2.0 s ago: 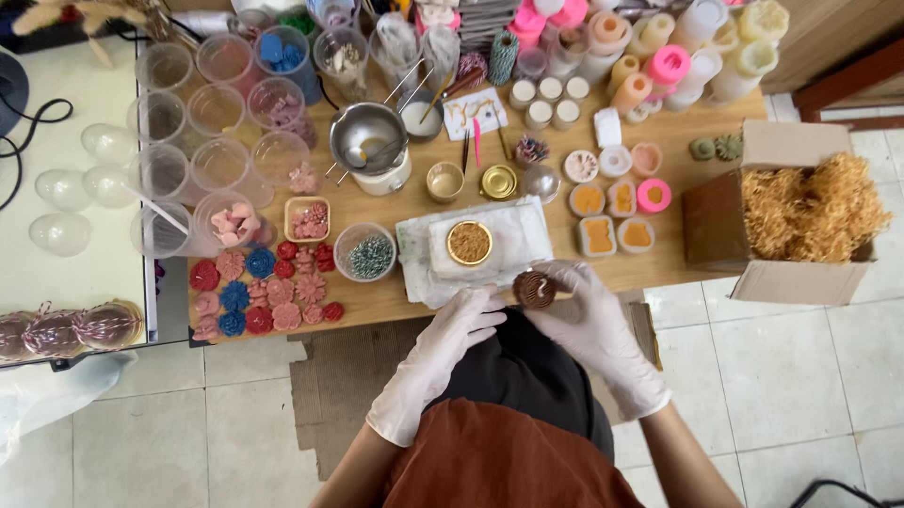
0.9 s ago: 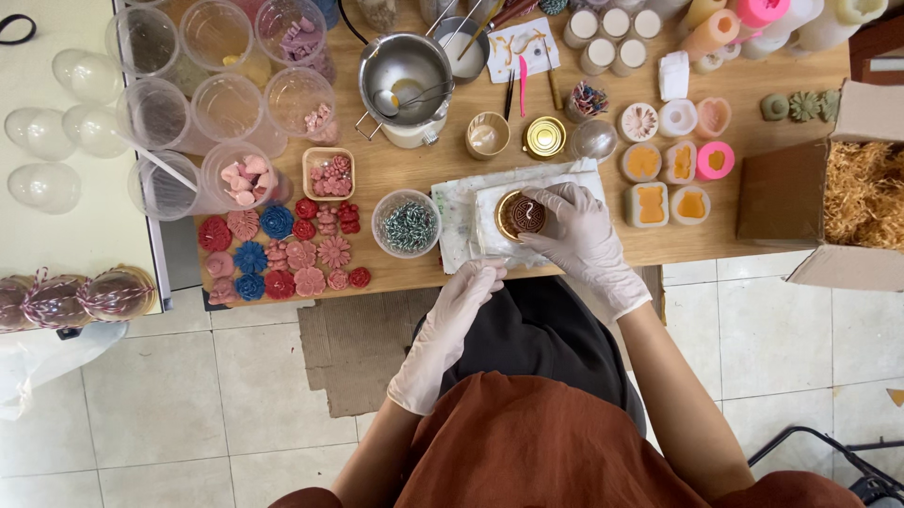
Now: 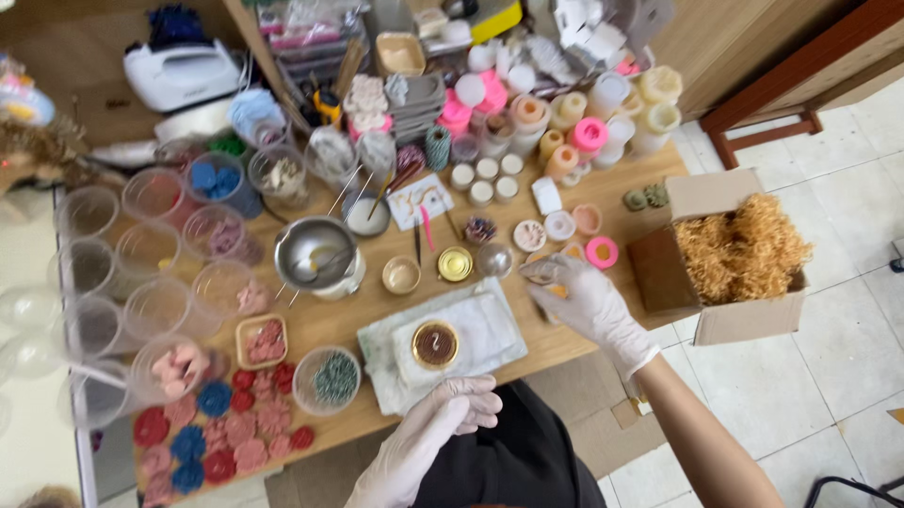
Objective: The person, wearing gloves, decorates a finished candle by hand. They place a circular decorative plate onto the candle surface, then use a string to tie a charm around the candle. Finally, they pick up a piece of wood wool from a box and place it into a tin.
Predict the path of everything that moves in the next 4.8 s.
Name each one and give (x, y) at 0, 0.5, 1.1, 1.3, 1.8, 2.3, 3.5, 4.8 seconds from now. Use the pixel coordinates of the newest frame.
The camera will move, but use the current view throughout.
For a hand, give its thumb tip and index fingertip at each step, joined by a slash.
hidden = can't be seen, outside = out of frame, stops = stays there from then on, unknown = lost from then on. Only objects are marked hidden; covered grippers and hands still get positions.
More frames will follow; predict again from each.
left hand: (453, 403)/(484, 393) (472, 332)/(489, 322) (459, 326)/(471, 313) (457, 327)/(470, 314) (450, 339)/(464, 329) (441, 352)/(454, 337) (444, 331)/(456, 321) (411, 356)/(399, 336)
right hand: (529, 292)/(524, 272) (541, 127)/(547, 119) (502, 108)/(505, 106) (506, 109)/(511, 102) (528, 135)/(537, 134) (510, 117)/(515, 113) (518, 130)/(517, 118) (538, 259)/(535, 250)

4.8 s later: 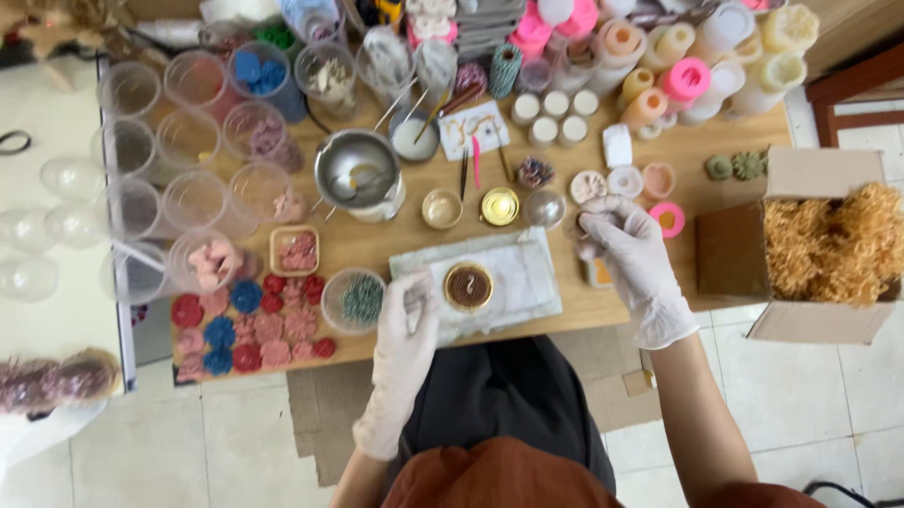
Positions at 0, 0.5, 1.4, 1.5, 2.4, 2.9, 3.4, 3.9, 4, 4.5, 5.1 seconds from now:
clear plastic dome cover: (25, 275) (25, 275) (25, 275) (25, 275) (25, 275) (25, 275) (26, 286) (8, 294) (16, 290) (439, 345) (495, 287)
left hand: (434, 302)/(425, 279) (491, 319)/(441, 265) (474, 332)/(438, 293) (473, 334)/(441, 294) (445, 370)/(408, 340) (69, 335)/(2, 336) (56, 296)/outside outside (20, 313)/outside (438, 387)/(392, 327) (442, 366)/(395, 317)
right hand: (589, 220)/(587, 210) (511, 303)/(512, 293) (476, 321)/(481, 315) (473, 323)/(478, 317) (448, 343)/(447, 321) (388, 350)/(365, 313) (385, 361)/(354, 373) (396, 352)/(380, 347) (405, 339)/(390, 329) (427, 407)/(440, 329) (486, 304)/(508, 262)

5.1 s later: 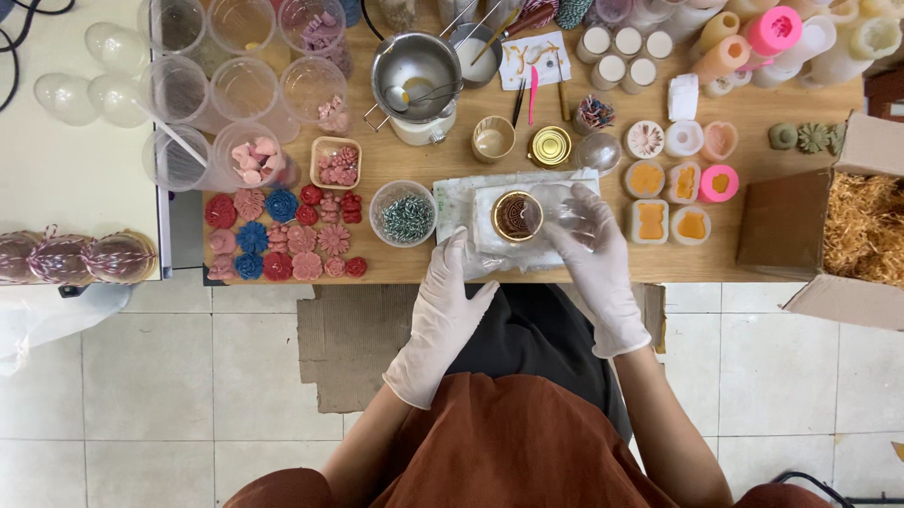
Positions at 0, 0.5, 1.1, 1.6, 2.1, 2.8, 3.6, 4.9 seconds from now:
clear plastic dome cover: (554, 216) (519, 214) stops
clear cup of green-white twine: (404, 214) (404, 214) (404, 214) (404, 214) (404, 214) (404, 214) (411, 211) (411, 270)
left hand: (495, 284)/(458, 227) (504, 290)/(473, 235) (508, 288)/(480, 235) (538, 287)/(519, 224) (459, 251)/(440, 210) (397, 217)/(385, 207) (424, 221)/(402, 197) (424, 295)/(436, 253)
right hand: (553, 225)/(577, 188) (509, 242)/(528, 186) (512, 237)/(534, 187) (513, 238)/(538, 184) (556, 273)/(578, 234) (559, 280)/(561, 270) (536, 280)/(537, 269) (436, 252)/(442, 191)

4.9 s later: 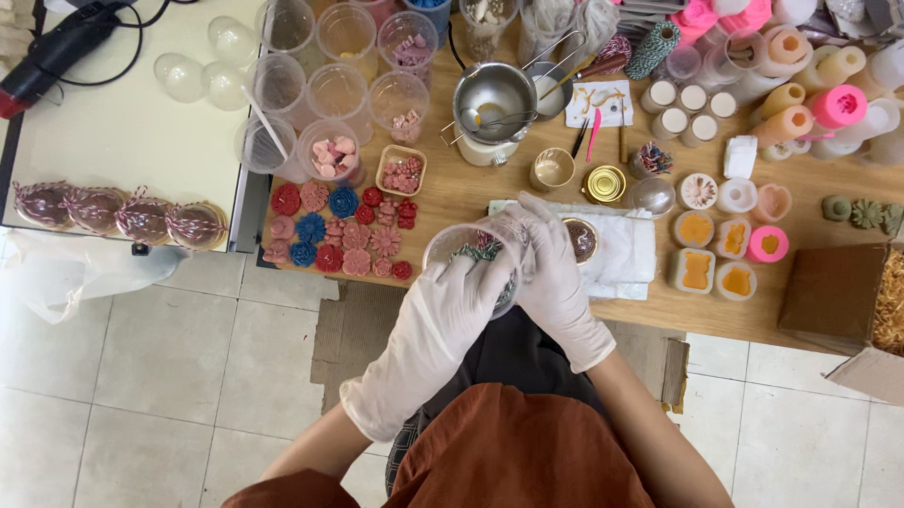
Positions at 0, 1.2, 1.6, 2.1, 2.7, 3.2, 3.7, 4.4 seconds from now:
clear cup of green-white twine: (473, 271) (488, 270) (529, 231) hidden hidden hidden hidden hidden
clear cup of red-white twine: (497, 248) (540, 246) (527, 210) (477, 198) (473, 205) (472, 204) (470, 206) (467, 212)
length of red-white string: hidden hidden hidden hidden hidden (483, 188) (477, 208) (576, 204)
left hand: (486, 295)/(506, 256) (527, 353)/(538, 257) (528, 348)/(517, 240) (465, 240)/(466, 224) (461, 239)/(461, 227) (464, 232)/(460, 220) (500, 212)/(482, 183) (465, 216)/(465, 204)
right hand: (494, 260)/(513, 201) (528, 272)/(551, 218) (489, 277)/(503, 221) (505, 259)/(548, 187) (487, 218)/(487, 207) (497, 183)/(499, 178) (492, 196)/(489, 190) (772, 90)/(760, 109)

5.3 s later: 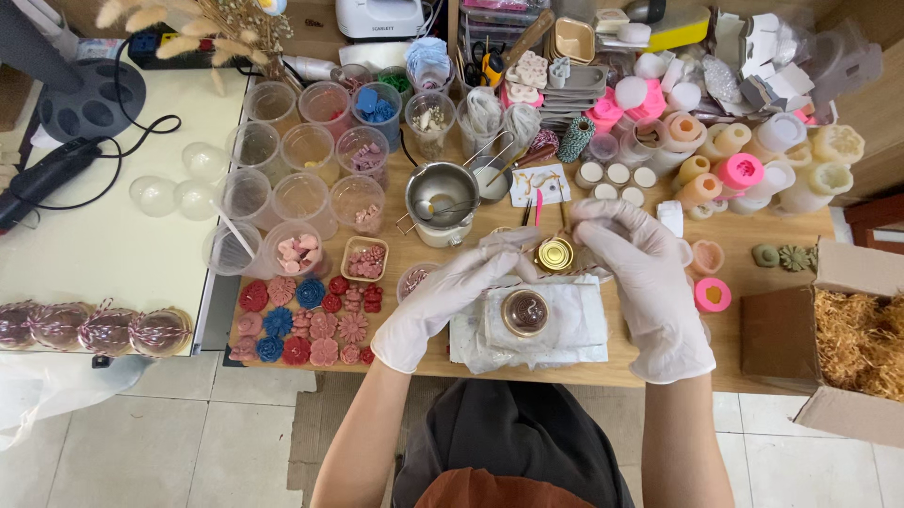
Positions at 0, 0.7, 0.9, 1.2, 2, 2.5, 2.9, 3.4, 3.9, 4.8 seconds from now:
length of red-white string: (558, 275) (550, 218) (555, 221) (556, 214) (661, 279) (687, 302) (670, 307) (553, 340) (531, 345) (555, 302)
left hand: (503, 256)/(525, 277) (460, 221)/(465, 244) (456, 227)/(457, 250) (439, 213)/(436, 237) (501, 296)/(502, 315) (523, 321)/(529, 339) (515, 330)/(504, 344) (408, 348)/(400, 362) (412, 375)/(412, 382) (511, 304)/(506, 297)
right hand: (584, 234)/(582, 222) (646, 202)/(641, 202) (662, 206)/(652, 218) (665, 217)/(680, 227) (814, 259)/(815, 272) (822, 269)/(824, 284) (829, 285)/(837, 304) (700, 317)/(693, 323) (633, 311)/(631, 319) (561, 300)/(561, 297)

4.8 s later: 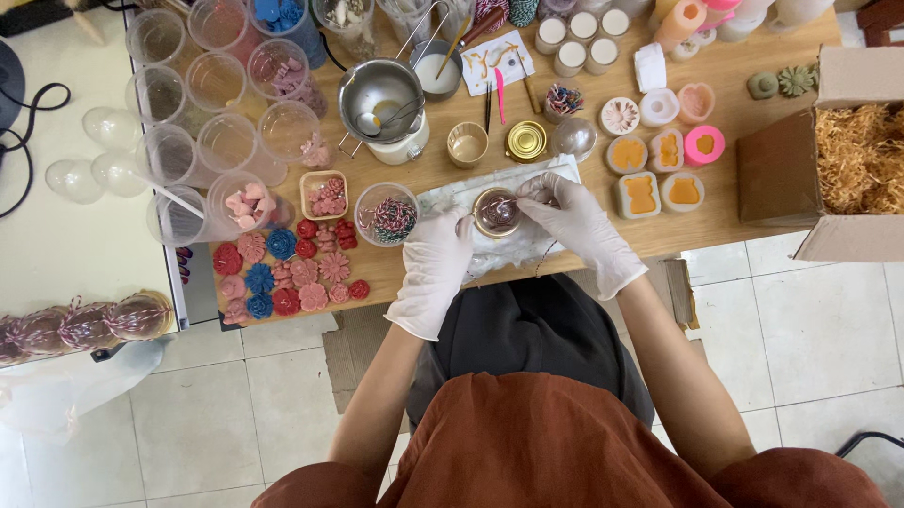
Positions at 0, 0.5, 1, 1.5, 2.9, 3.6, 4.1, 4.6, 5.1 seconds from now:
brown pinecone-shaped candle: (497, 212) (497, 212) (507, 217) (525, 236) (490, 219) (479, 203) (499, 209) (509, 246) (514, 257)
round gold base with wood wool: (496, 213) (496, 213) (506, 219) (524, 241) (490, 222) (480, 204) (499, 211) (509, 248) (514, 258)
clear plastic dome cover: (497, 210) (497, 210) (508, 215) (527, 233) (490, 217) (479, 201) (499, 208) (509, 245) (514, 255)
length of red-white string: (517, 206) (521, 202) (524, 210) (547, 227) (500, 227) (495, 246) (504, 240) (511, 255) (514, 271)
left hand: (470, 218)/(464, 212) (508, 193)/(496, 162) (511, 206)/(489, 153) (530, 225)/(550, 215) (503, 227)/(490, 200) (480, 204)/(480, 189) (499, 214)/(500, 192) (514, 246)/(514, 234) (526, 255)/(516, 243)
right hand: (522, 203)/(523, 199) (517, 217)/(515, 188) (508, 244)/(510, 185) (547, 270)/(534, 197) (514, 251)/(511, 245) (505, 298)/(509, 285) (523, 256)/(524, 222) (544, 260)/(524, 248) (556, 235)/(546, 255)

